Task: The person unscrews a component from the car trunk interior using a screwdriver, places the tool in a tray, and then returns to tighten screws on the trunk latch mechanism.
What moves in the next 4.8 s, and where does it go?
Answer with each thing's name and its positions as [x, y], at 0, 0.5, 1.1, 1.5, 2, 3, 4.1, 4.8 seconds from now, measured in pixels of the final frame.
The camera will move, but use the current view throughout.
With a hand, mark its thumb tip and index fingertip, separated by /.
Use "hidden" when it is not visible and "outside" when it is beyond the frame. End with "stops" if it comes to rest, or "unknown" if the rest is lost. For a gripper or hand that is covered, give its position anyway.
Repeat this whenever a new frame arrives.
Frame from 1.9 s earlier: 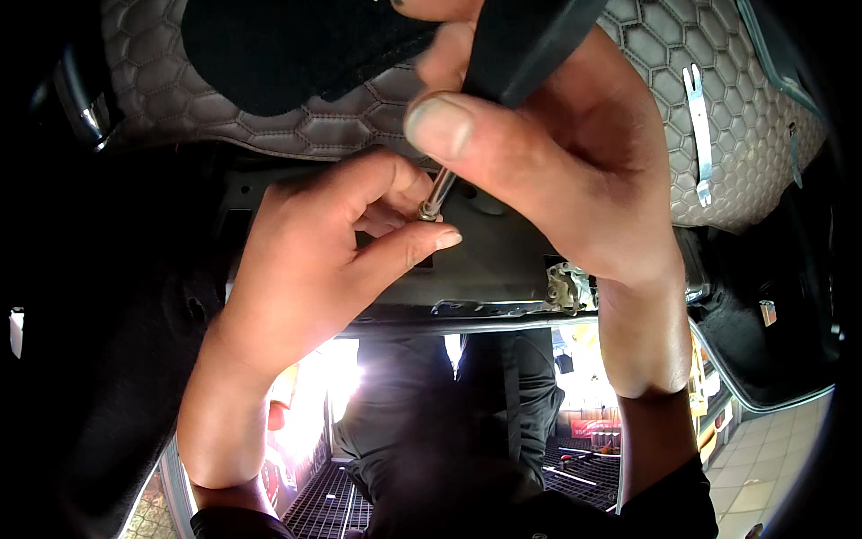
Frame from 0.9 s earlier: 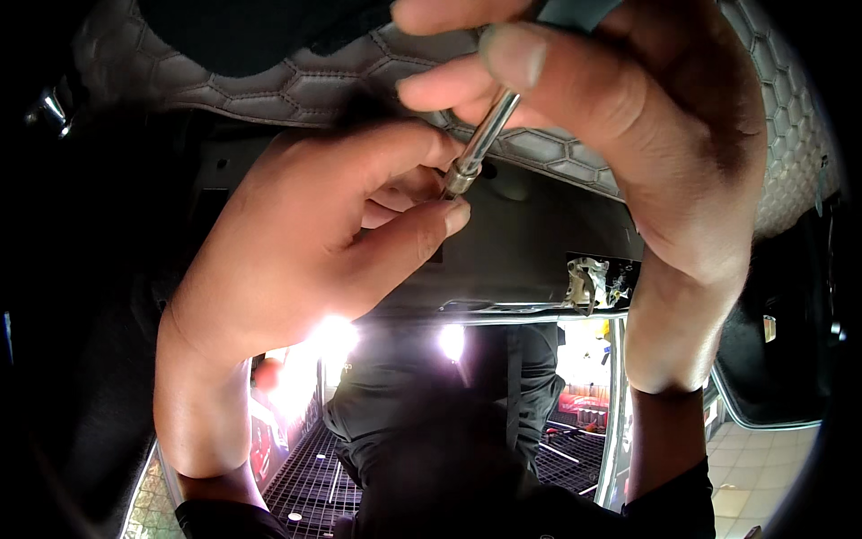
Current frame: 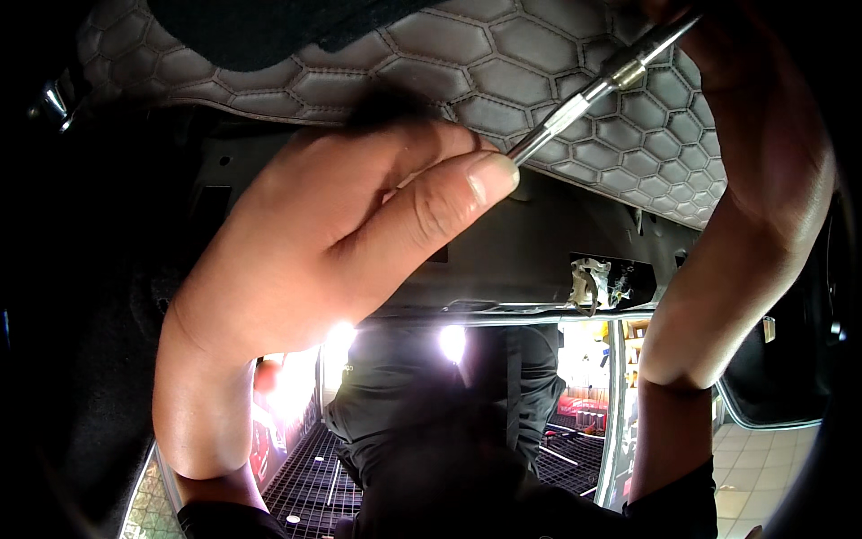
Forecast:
black-handled socket screwdriver with extension and yellow tip: [620, 75] [729, 103] [769, 260] [801, 254] [767, 234] [753, 210] [709, 224] [710, 233]
left hand: [479, 182]/[454, 164] [513, 187]/[538, 199] [742, 431]/[743, 366] [585, 293]/[616, 254] [582, 262]/[574, 235] [577, 266]/[572, 244] [573, 263]/[573, 242] [679, 248]/[681, 220]

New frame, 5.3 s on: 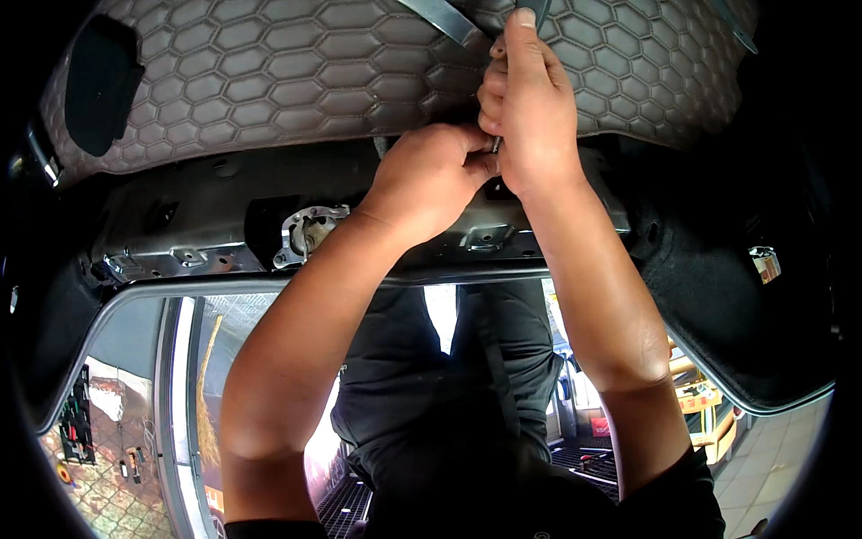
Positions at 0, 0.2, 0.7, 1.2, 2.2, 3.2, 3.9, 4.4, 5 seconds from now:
black-handled socket screwdriver with extension and yellow tip: [500, 137] [501, 137] [503, 136] [507, 117] [516, 90] [505, 123] [522, 124] [509, 121] [515, 126]
left hand: [491, 163]/[486, 153] [499, 164]/[491, 155] [504, 169]/[490, 161] [483, 163]/[471, 151] [496, 96]/[502, 92] [506, 152]/[481, 161] [527, 163]/[481, 176] [508, 148]/[503, 133] [502, 150]/[499, 125]
right hand: [521, 19]/[495, 59] [531, 14]/[498, 61] [542, 17]/[497, 58] [529, 40]/[484, 73] [530, 52]/[513, 125] outside/[512, 29] outside outside outside

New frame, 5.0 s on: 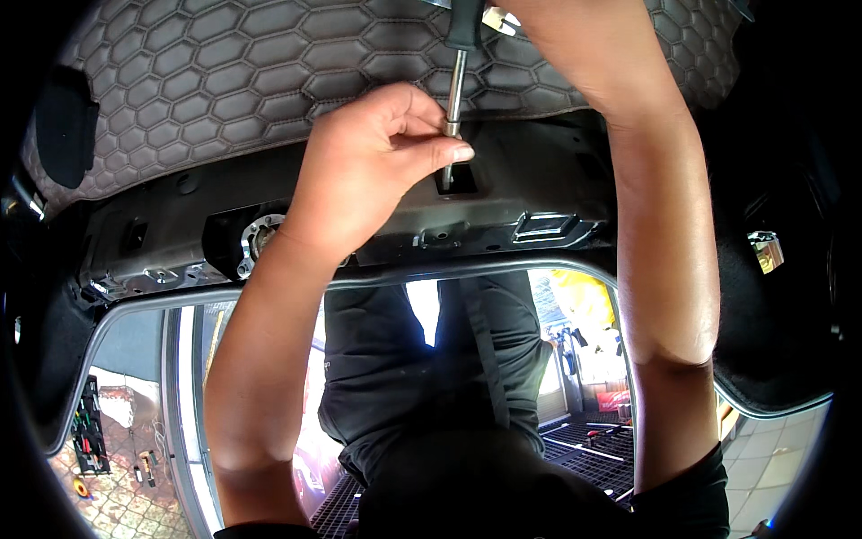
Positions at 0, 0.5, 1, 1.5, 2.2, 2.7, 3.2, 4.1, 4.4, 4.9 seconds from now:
black-handled socket screwdriver with extension and yellow tip: [454, 113] [465, 113] [468, 105] [465, 81] [460, 70] [459, 101] [446, 62] [450, 41] [437, 21] [407, 17]
left hand: [452, 138]/[450, 110] [471, 144]/[453, 119] [489, 139]/[460, 117] [494, 130]/[472, 98] [491, 92]/[480, 78] [500, 88]/[477, 70] [459, 98]/[455, 91] [455, 128]/[445, 92] [440, 128]/[419, 108] [422, 141]/[419, 98]

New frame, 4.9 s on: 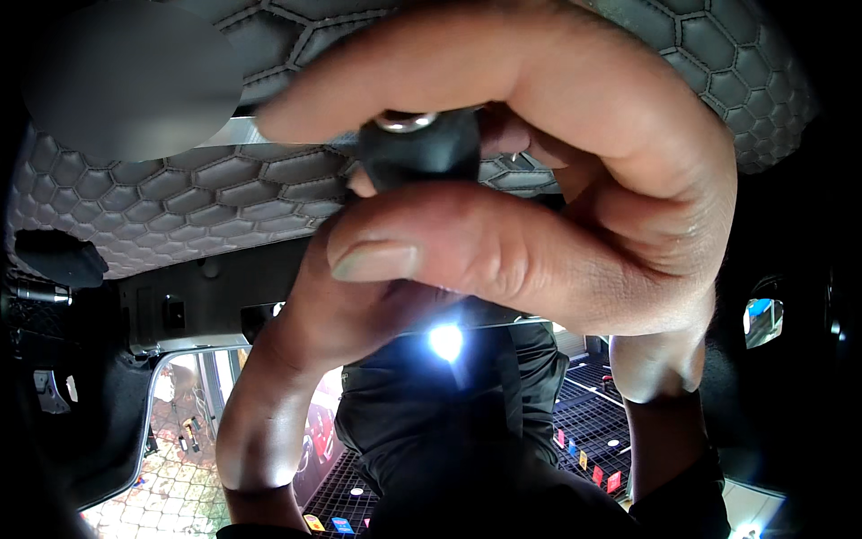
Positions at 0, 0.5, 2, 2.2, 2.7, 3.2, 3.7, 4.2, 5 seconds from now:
black-handled socket screwdriver with extension and yellow tip: [420, 159] [456, 219] hidden [477, 208] [421, 225] [481, 247] hidden hidden [407, 248]
left hand: [446, 281]/[443, 229] [471, 258]/[465, 221] [460, 269]/[457, 216] [474, 278]/[491, 225] [438, 285]/[447, 229] [473, 294]/[471, 238] [427, 306]/[440, 254] [441, 283]/[462, 229] [437, 272]/[454, 209]
right hand: [316, 98]/[304, 60] [305, 116]/[299, 79] [398, 115]/[380, 93] [387, 105]/[374, 88] [390, 180]/[376, 148] [462, 154]/[432, 126] [500, 137]/[458, 116] [393, 118]/[382, 108] [430, 124]/[411, 117]

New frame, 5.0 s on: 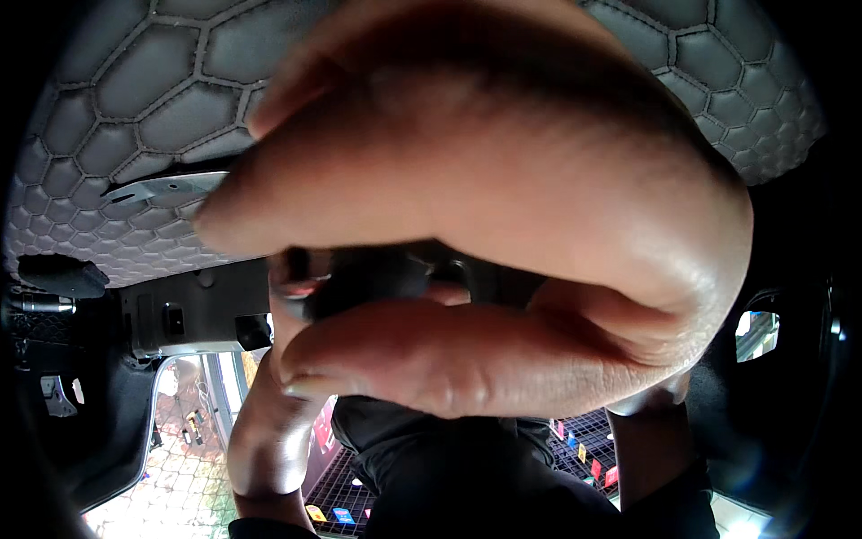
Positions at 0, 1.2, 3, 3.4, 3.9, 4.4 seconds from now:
black-handled socket screwdriver with extension and yellow tip: [370, 280] hidden [440, 236] [432, 220] [442, 309] [453, 237]
left hand: [410, 291]/[424, 232] [447, 277]/[440, 231] [465, 276]/[444, 229] [457, 263]/[438, 216] [473, 282]/[460, 250] [458, 280]/[457, 226]
right hand: [370, 172]/[364, 152] [317, 218]/[331, 184] unknown

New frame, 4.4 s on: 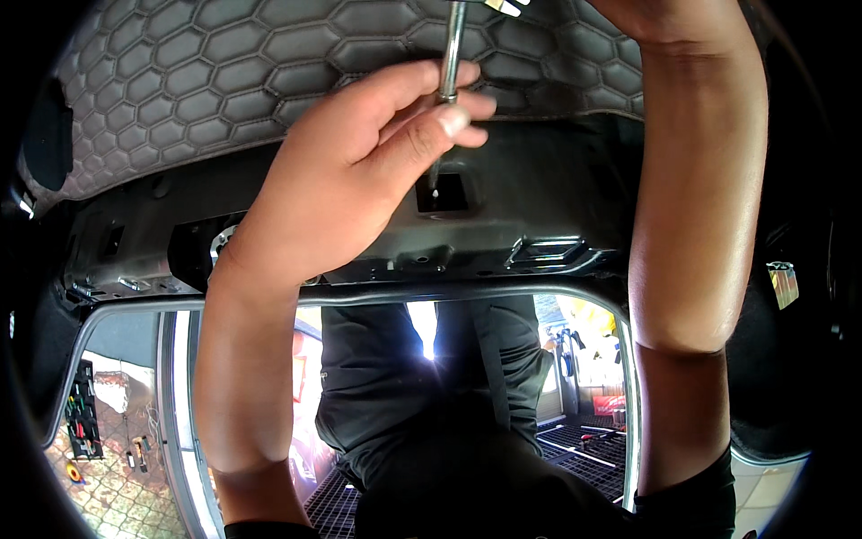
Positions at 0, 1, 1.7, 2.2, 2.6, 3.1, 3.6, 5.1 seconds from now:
black-handled socket screwdriver with extension and yellow tip: [448, 85] [431, 85] [436, 86] [429, 81] [431, 82] [427, 93] [428, 95] [437, 93]
left hand: [454, 127]/[452, 91] [454, 130]/[440, 91] [435, 122]/[433, 94] [461, 130]/[460, 83] [464, 124]/[466, 94] [459, 158]/[444, 131] [441, 152]/[436, 133] [456, 155]/[432, 136]

